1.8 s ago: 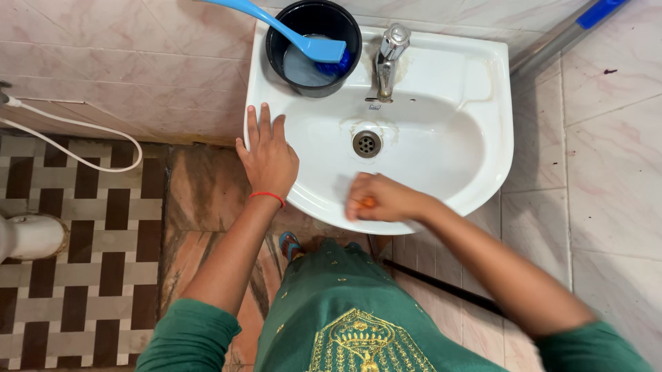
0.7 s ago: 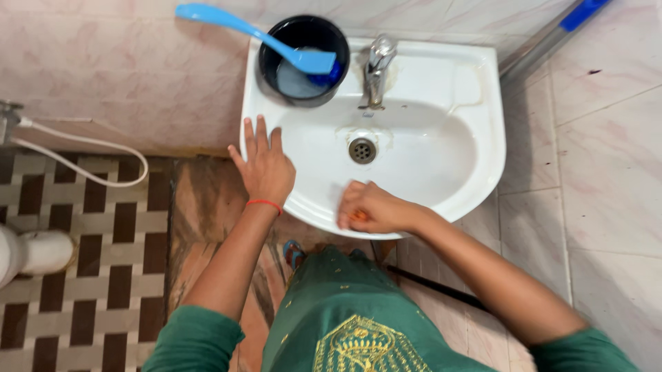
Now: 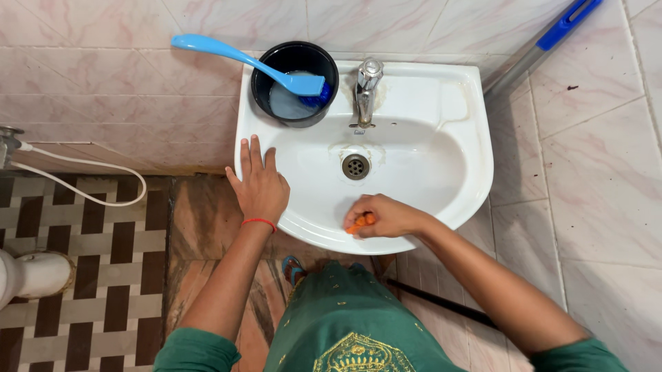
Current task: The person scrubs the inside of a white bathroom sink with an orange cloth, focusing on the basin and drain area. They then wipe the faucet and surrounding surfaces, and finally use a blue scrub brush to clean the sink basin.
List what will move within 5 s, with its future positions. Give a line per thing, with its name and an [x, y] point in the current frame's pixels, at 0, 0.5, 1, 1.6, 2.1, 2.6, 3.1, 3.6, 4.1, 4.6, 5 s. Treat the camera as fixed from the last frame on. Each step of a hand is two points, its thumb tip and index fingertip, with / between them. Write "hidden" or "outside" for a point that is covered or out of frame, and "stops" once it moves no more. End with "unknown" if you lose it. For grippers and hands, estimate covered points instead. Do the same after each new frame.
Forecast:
orange cloth: [362, 221] [374, 228] [379, 217] [360, 234] [337, 229] [340, 210] [345, 214] [339, 224] [345, 224] [386, 223] [329, 200]
right hand: [359, 238]/[350, 230] [360, 245]/[359, 246] [370, 232]/[367, 233] [348, 250]/[348, 251] [322, 239]/[323, 239] [297, 221]/[299, 221] [317, 231]/[310, 235] [335, 232]/[330, 236] [339, 231]/[335, 235] [359, 243]/[353, 246] [293, 213]/[293, 215]

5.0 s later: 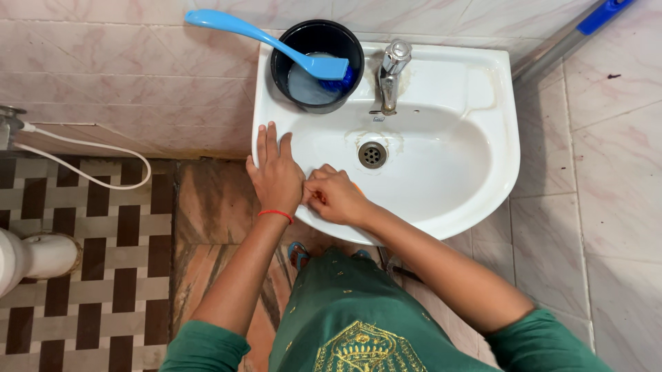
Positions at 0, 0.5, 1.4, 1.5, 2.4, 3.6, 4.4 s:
orange cloth: [346, 191] [374, 217] [329, 206] [369, 212] [428, 165] [323, 191] [356, 194]
left hand: [288, 161]/[287, 134] [287, 162]/[288, 136] [289, 163]/[286, 137] [290, 163]/[287, 136] [289, 162]/[286, 137] [292, 164]/[287, 137] [295, 165]/[301, 128]
right hand: [309, 204]/[308, 206] [363, 225]/[358, 229] [318, 217]/[317, 206] [353, 223]/[351, 217] [395, 205]/[397, 189] [309, 207]/[307, 183] [344, 213]/[337, 190]

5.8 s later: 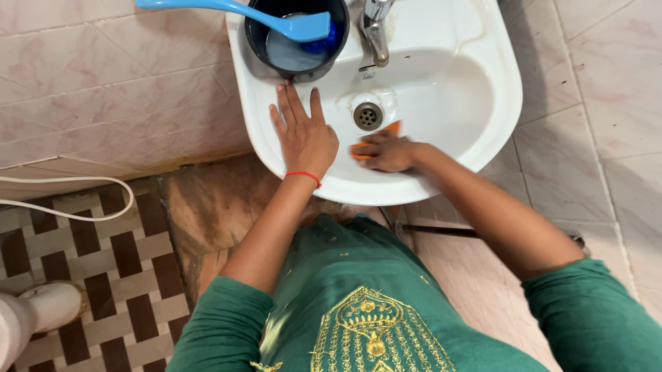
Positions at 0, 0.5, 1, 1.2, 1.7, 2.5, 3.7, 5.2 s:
orange cloth: [372, 145] [390, 113] [368, 127] [365, 132] [385, 130] [391, 122] [406, 107] [334, 149]
left hand: [322, 127]/[312, 89] [318, 126]/[306, 90] [315, 126]/[303, 90] [318, 125]/[304, 87] [376, 122]/[358, 102] [354, 127]/[360, 130] [334, 130]/[334, 126] [326, 127]/[319, 112]
right hand: [357, 170]/[344, 156] [367, 144]/[368, 108] [373, 149]/[353, 122] [385, 152]/[362, 139] [409, 108]/[385, 96] [420, 94]/[426, 82] [425, 125]/[408, 105] [323, 168]/[317, 143]

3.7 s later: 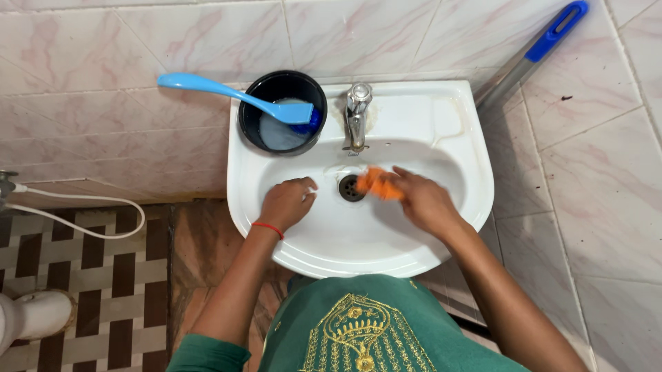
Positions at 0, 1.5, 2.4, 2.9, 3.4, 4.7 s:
orange cloth: [380, 184] [313, 209] [384, 201] [354, 181] [350, 183] [344, 198]
left hand: [313, 195]/[315, 190] [306, 191]/[301, 177] [306, 196]/[300, 177] [308, 195]/[303, 180] [307, 196]/[302, 182] [307, 196]/[298, 177]
right hand: [395, 202]/[382, 182] [299, 226]/[299, 199] [364, 214]/[364, 203] [347, 194]/[347, 182] [350, 195]/[347, 186] [335, 213]/[336, 183]

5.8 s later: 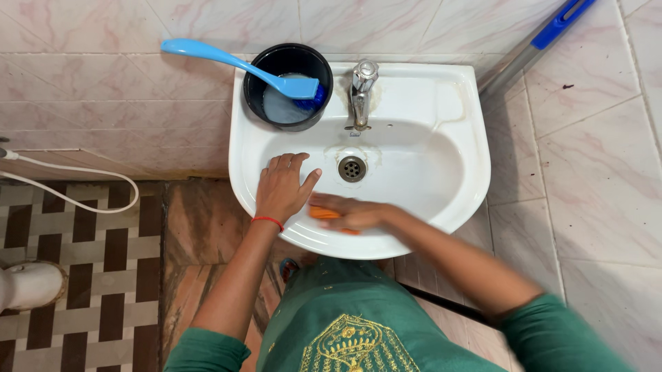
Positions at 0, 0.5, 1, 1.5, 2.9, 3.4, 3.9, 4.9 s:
orange cloth: [329, 215] [344, 215] [391, 210] [398, 203] [393, 215] [380, 221] [322, 202] [353, 199]
left hand: [317, 172]/[305, 157] [318, 172]/[305, 158] [315, 181]/[307, 166] [314, 174]/[307, 160] [313, 168]/[311, 163] [312, 169]/[310, 163] [310, 162]/[309, 156] [310, 161]/[309, 156]
right hand: [319, 228]/[309, 202] [335, 231]/[329, 211] [379, 222]/[382, 203] [386, 217]/[390, 203] [361, 224]/[379, 222] [367, 226]/[377, 227] [315, 218]/[314, 203] [334, 215]/[337, 198]

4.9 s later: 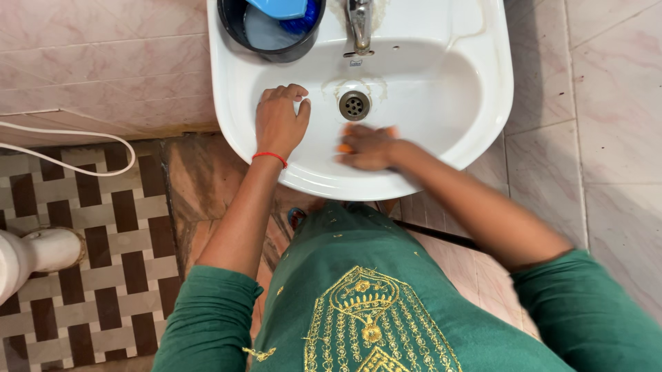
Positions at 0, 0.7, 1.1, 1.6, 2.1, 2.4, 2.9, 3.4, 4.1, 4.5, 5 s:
orange cloth: [357, 144] [320, 152] [322, 169] [294, 158] [284, 154] [397, 176] [344, 177] [360, 154] [430, 119] [477, 84] [446, 24]
left hand: [305, 102]/[304, 96] [293, 86]/[292, 80] [268, 71]/[286, 71] [252, 67]/[282, 68] [260, 70]/[285, 73] [289, 83]/[297, 84] [307, 103]/[297, 102] [308, 107]/[295, 107] [302, 103]/[294, 111] [303, 116]/[294, 110] [305, 122]/[299, 106]
right hand: [337, 161]/[340, 144] [318, 162]/[301, 138] [335, 172]/[310, 172] [309, 162]/[289, 162] [300, 164]/[274, 159] [402, 184]/[381, 189] [341, 182]/[329, 169] [329, 164]/[338, 162] [404, 134]/[405, 133] [455, 84]/[467, 66] [411, 6]/outside

